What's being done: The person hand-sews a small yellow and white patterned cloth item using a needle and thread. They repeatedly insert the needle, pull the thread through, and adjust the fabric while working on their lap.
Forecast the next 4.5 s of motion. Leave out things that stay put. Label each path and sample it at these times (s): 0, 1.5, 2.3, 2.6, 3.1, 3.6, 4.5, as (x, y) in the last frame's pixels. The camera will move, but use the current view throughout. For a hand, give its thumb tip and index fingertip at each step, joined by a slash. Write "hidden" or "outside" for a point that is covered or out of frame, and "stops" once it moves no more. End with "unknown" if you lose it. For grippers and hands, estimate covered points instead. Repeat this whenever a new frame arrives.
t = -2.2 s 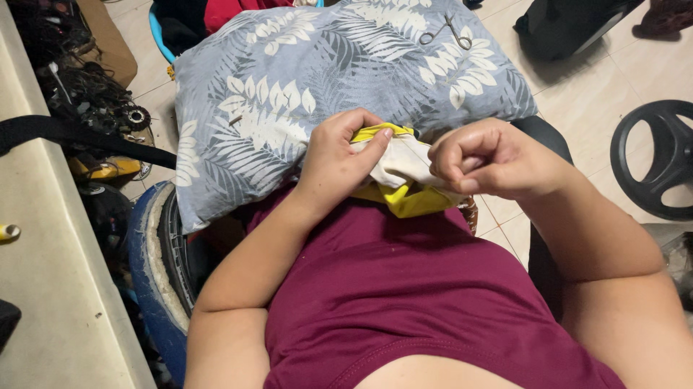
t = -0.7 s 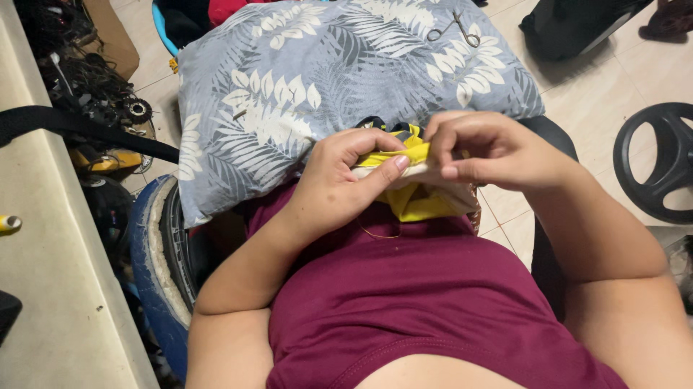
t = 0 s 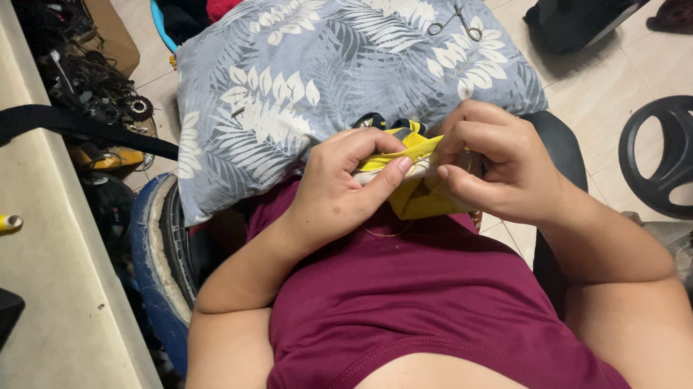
yellow and white patterned cloth: (417, 175) (415, 175) (409, 173) (406, 173) (403, 169) (416, 173) (411, 173)
sewing needle with yellow thread: (427, 163) hidden hidden (459, 135) (429, 194) (430, 165) (432, 128)
left hand: (404, 166)/(400, 154) (409, 174)/(402, 160) (394, 207)/(414, 200) (398, 209)/(417, 218) (402, 210)/(424, 209) (410, 190)/(409, 179) (411, 209)/(408, 203)
right hand: (447, 172)/(449, 165) (435, 166)/(427, 160) (461, 144)/(455, 141) (461, 114)/(463, 103) (440, 202)/(433, 191) (446, 163)/(448, 157) (445, 121)/(442, 112)

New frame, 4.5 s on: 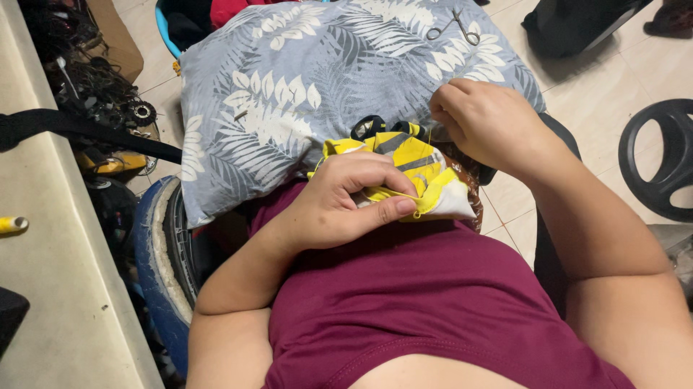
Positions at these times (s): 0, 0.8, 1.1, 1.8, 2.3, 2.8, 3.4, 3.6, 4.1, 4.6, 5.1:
sewing needle with yellow thread: (432, 128) (440, 149) (444, 159) (434, 179) (431, 184) (429, 184) (428, 177) hidden hidden hidden hidden
left hand: (409, 209)/(406, 202) (413, 192)/(413, 185) (405, 184)/(401, 168) (398, 210)/(415, 205) (402, 210)/(417, 210) (401, 202)/(418, 198) (404, 190)/(407, 174) (411, 185)/(409, 169) (408, 176)/(412, 167) (405, 154)/(399, 145) (405, 153)/(397, 146)
right hand: (445, 121)/(442, 111) (444, 149)/(427, 152) (458, 140)/(439, 143) (454, 172)/(444, 167) (453, 178)/(444, 171) (450, 180)/(443, 172) (454, 175)/(439, 173) (442, 175)/(438, 161) (427, 175)/(428, 160) (460, 149)/(464, 148) (442, 164)/(439, 141)

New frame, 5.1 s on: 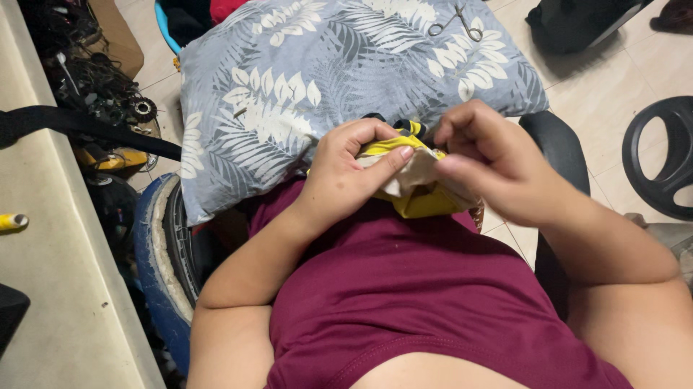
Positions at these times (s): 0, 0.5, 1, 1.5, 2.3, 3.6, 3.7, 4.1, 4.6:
sewing needle with yellow thread: hidden hidden (452, 170) (418, 155) (427, 168) hidden hidden (444, 169) hidden
right hand: (443, 165)/(441, 142) (429, 161)/(435, 146) (446, 189)/(449, 185) (425, 160)/(426, 158) (438, 174)/(438, 174) (446, 164)/(438, 150) (466, 145)/(448, 122) (447, 147)/(439, 138) (441, 176)/(443, 175)

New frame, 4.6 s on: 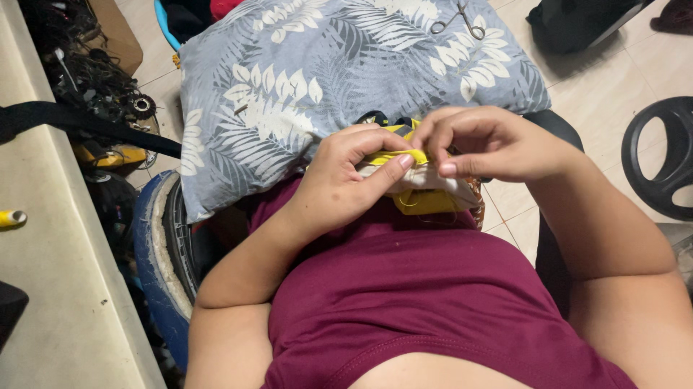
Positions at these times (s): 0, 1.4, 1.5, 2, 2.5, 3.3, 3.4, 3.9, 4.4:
yellow and white patterned cloth: (420, 173) (417, 170) (417, 170) (421, 171) (420, 172) (408, 168) stops
sewing needle with yellow thread: hidden (423, 157) (424, 157) hidden hidden hidden hidden (428, 184) (429, 188)
left hand: (409, 162)/(406, 156) (405, 159)/(398, 150) (406, 163)/(400, 155) (406, 162)/(402, 151) (406, 166)/(400, 154) (399, 192)/(412, 192) (397, 198)/(414, 200) (401, 201)/(421, 206) (401, 200)/(419, 195)
right hand: (443, 173)/(445, 172) (440, 160)/(448, 149) (440, 158)/(448, 147) (450, 157)/(452, 151) (430, 158)/(422, 150) (489, 121)/(481, 127) (461, 140)/(458, 138) (448, 177)/(437, 161) (440, 193)/(439, 179)

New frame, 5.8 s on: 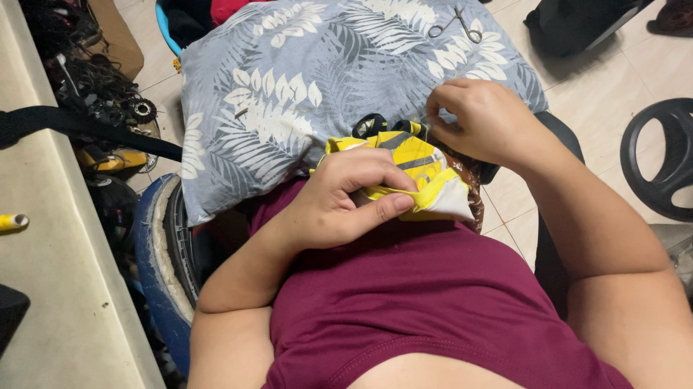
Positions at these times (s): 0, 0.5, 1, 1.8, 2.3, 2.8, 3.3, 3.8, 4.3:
sewing needle with yellow thread: (429, 128) (429, 124) (428, 138) (428, 172) (424, 177) (423, 178) hidden hidden hidden
left hand: (407, 205)/(407, 198) (406, 210)/(406, 202) (407, 184)/(411, 169) (392, 202)/(408, 197) (395, 203)/(409, 198) (413, 194)/(407, 176) (412, 189)/(411, 176) (410, 180)/(410, 172) (408, 168)/(406, 161)
right hand: (433, 127)/(437, 116) (431, 120)/(431, 105) (436, 146)/(421, 146) (445, 171)/(441, 160) (445, 182)/(435, 169) (444, 174)/(436, 167) (438, 181)/(438, 173) (439, 166)/(433, 157) (437, 152)/(436, 132)

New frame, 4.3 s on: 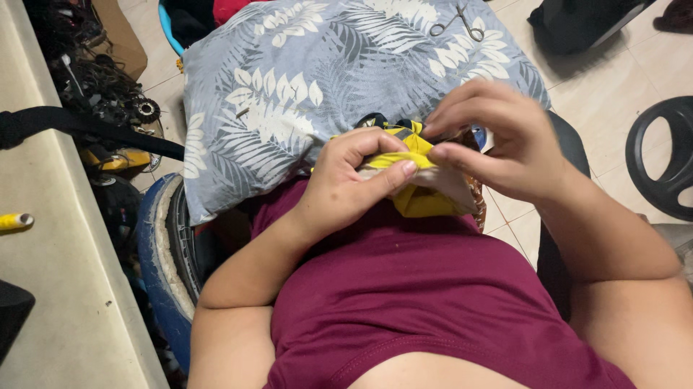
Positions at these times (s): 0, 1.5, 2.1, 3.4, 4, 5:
left hand: (409, 169)/(406, 162) (403, 146)/(396, 140) (398, 142)/(391, 137) (400, 140)/(392, 136) (406, 149)/(396, 144) (393, 186)/(410, 183)
right hand: (437, 153)/(437, 134) (419, 170)/(427, 143) (491, 229)/(496, 226) (455, 199)/(460, 196) (417, 164)/(420, 155) (441, 159)/(456, 156)

